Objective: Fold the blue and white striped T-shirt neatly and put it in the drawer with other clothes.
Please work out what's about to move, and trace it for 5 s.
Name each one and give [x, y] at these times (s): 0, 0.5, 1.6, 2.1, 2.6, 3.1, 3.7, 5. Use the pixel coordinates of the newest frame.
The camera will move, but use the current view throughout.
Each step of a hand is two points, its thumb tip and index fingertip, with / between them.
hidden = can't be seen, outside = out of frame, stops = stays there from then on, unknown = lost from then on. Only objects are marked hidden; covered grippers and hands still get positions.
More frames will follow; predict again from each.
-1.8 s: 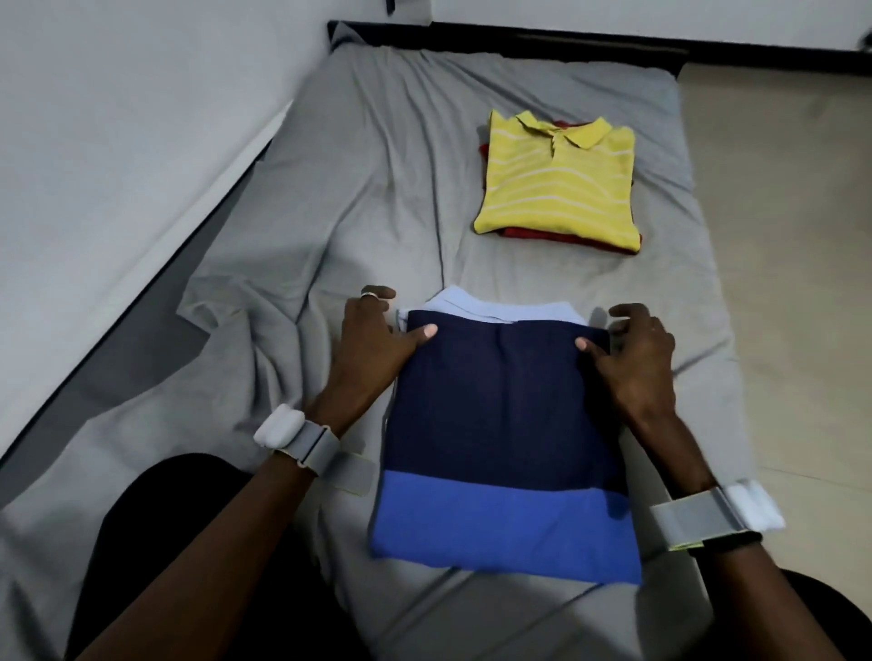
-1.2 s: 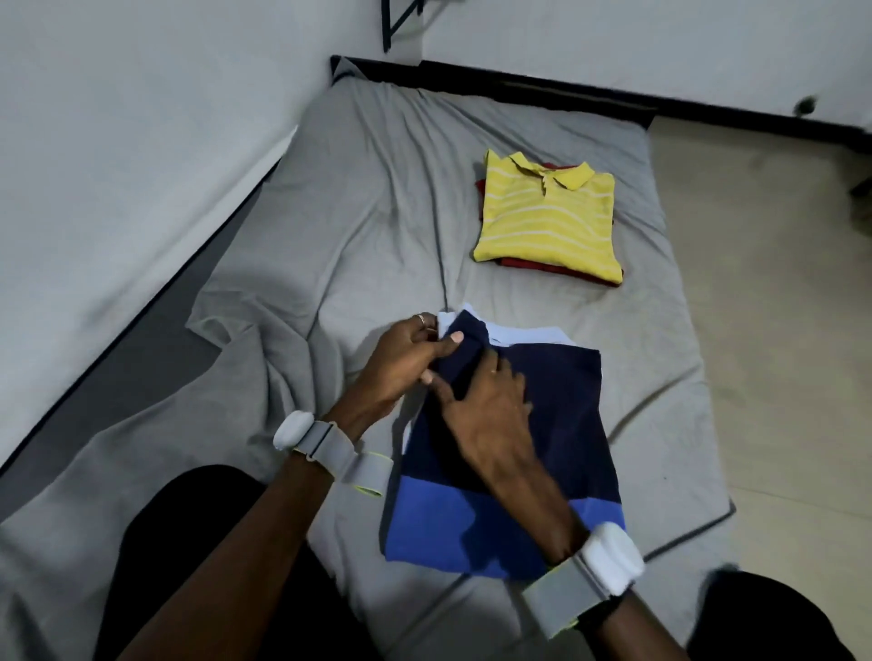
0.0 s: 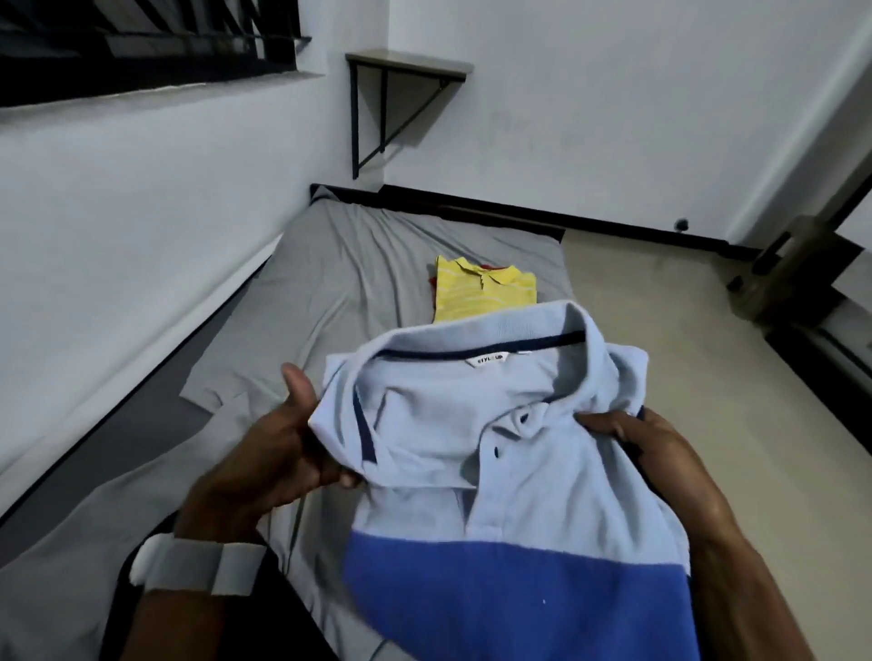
blue and white polo shirt: [507, 497] [492, 550] [494, 556] [496, 556] [497, 559] [496, 559] [495, 557] [488, 549]
left hand: [305, 362]/[389, 395] [402, 452]/[401, 454] [482, 513]/[488, 509] [488, 503]/[481, 502] [498, 505]/[489, 503] [477, 510]/[479, 505] [478, 459]/[487, 471] [492, 469]/[489, 467]
right hand: [577, 419]/[569, 402] [546, 489]/[564, 471] [515, 520]/[515, 522] [500, 509]/[503, 515] [503, 516]/[498, 518] [495, 506]/[497, 512] [497, 467]/[500, 491] [506, 481]/[496, 495]

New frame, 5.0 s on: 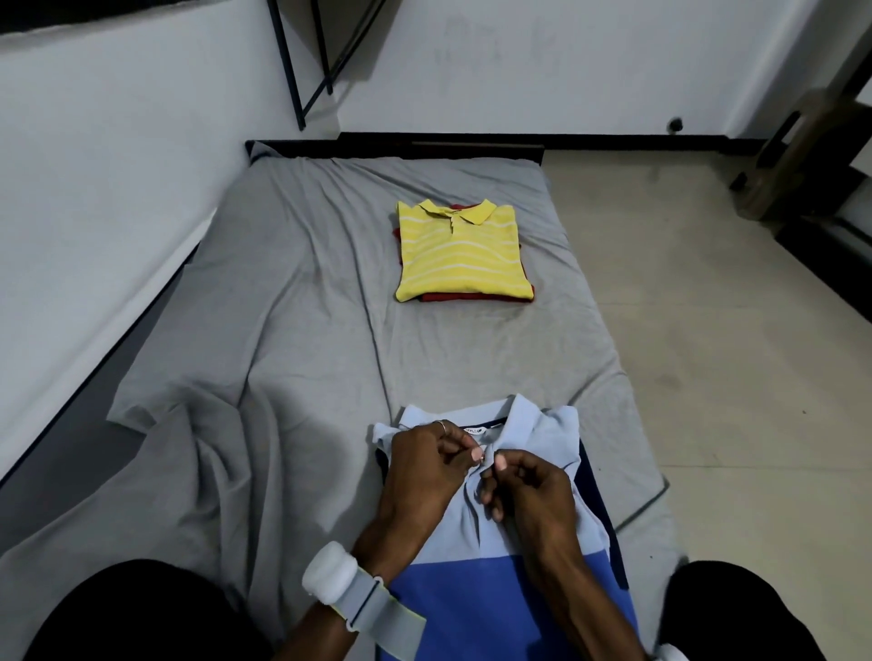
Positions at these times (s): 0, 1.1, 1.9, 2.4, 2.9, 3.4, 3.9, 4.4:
blue and white polo shirt: [484, 545] [489, 547] [489, 539] [499, 522] [500, 516] [498, 521] [494, 513] [491, 403]
left hand: [479, 449]/[475, 449] [477, 444]/[471, 454] [419, 448]/[380, 452] [441, 451]/[416, 430] [406, 445]/[392, 422] [422, 445]/[398, 415] [411, 420]/[405, 417] [379, 306]/[383, 321]
right hand: [498, 461]/[488, 478] [496, 456]/[489, 473] [545, 452]/[594, 434] [544, 467]/[561, 442] [537, 444]/[553, 439] [534, 435]/[544, 408] [550, 415]/[555, 398] [599, 305]/[596, 277]

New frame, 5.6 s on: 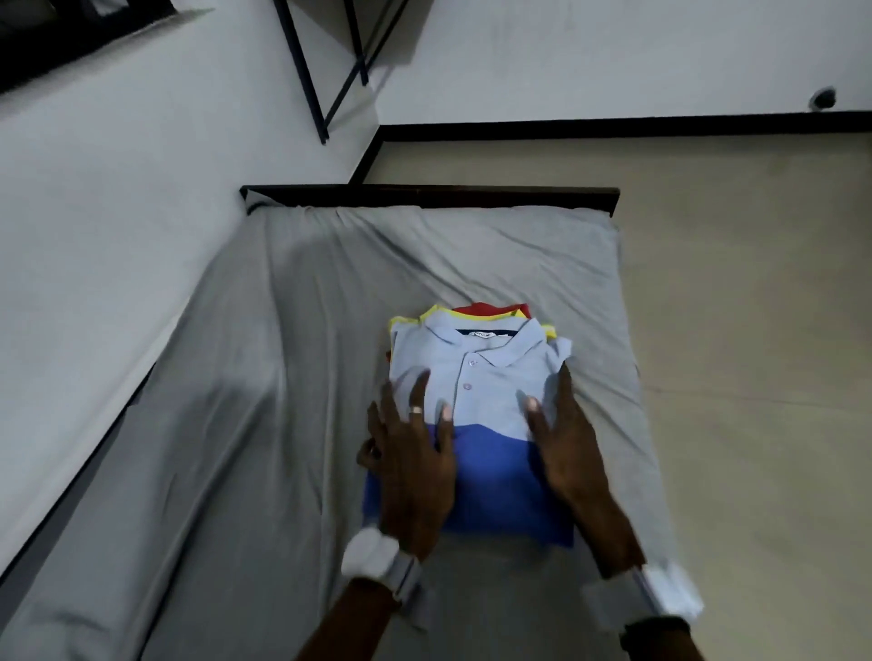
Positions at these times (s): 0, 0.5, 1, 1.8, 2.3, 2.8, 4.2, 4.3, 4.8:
blue and white polo shirt: [477, 425] [474, 421] [474, 421] [474, 421] [481, 420] [506, 420] hidden hidden outside
folded yellow and red shirts: [484, 312] [484, 312] [484, 312] [484, 312] [463, 339] [460, 346] outside outside outside
left hand: [446, 408]/[421, 373] [462, 648]/[356, 540] [448, 653]/[354, 538] [377, 546]/[368, 527] [451, 374]/[415, 434] [477, 389]/[467, 438] unknown
right hand: [533, 391]/[565, 361] [540, 591]/[576, 534] [542, 592]/[574, 543] [625, 516]/[602, 509] [518, 361]/[519, 380] [538, 371]/[540, 354] unknown

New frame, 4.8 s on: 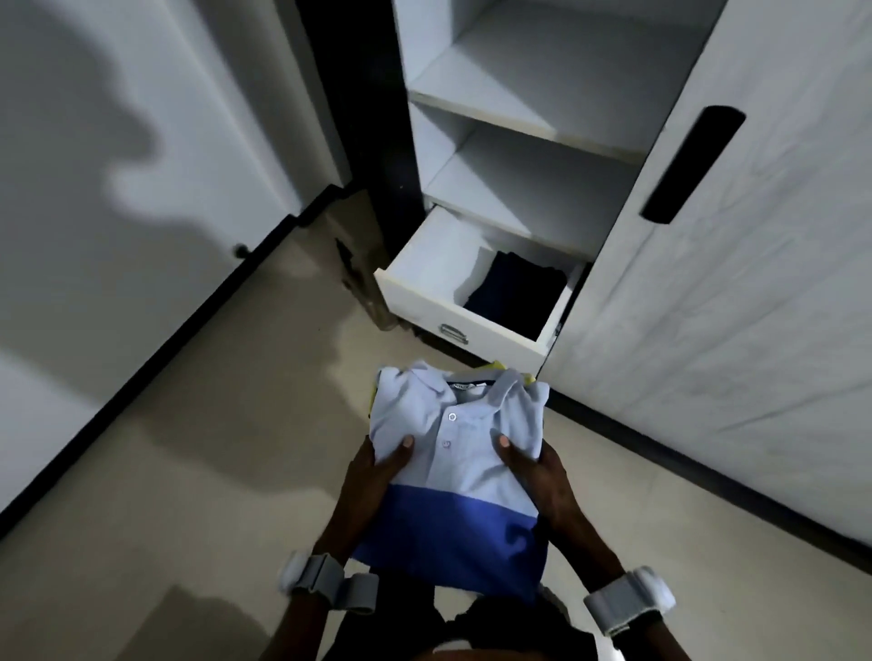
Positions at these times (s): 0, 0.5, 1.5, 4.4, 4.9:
blue and white polo shirt: [456, 480] [436, 330] [458, 273] hidden hidden
folded yellow and red shirts: [490, 368] [498, 259] [436, 229] hidden hidden
white wardrobe drawer: [470, 300] [470, 300] [470, 300] hidden [496, 235]
left hand: [412, 439]/[398, 420] [415, 285]/[409, 279] [433, 254]/[450, 233] unknown
right hand: [499, 436]/[500, 433] [477, 297]/[482, 300] [477, 256]/[496, 271] unknown

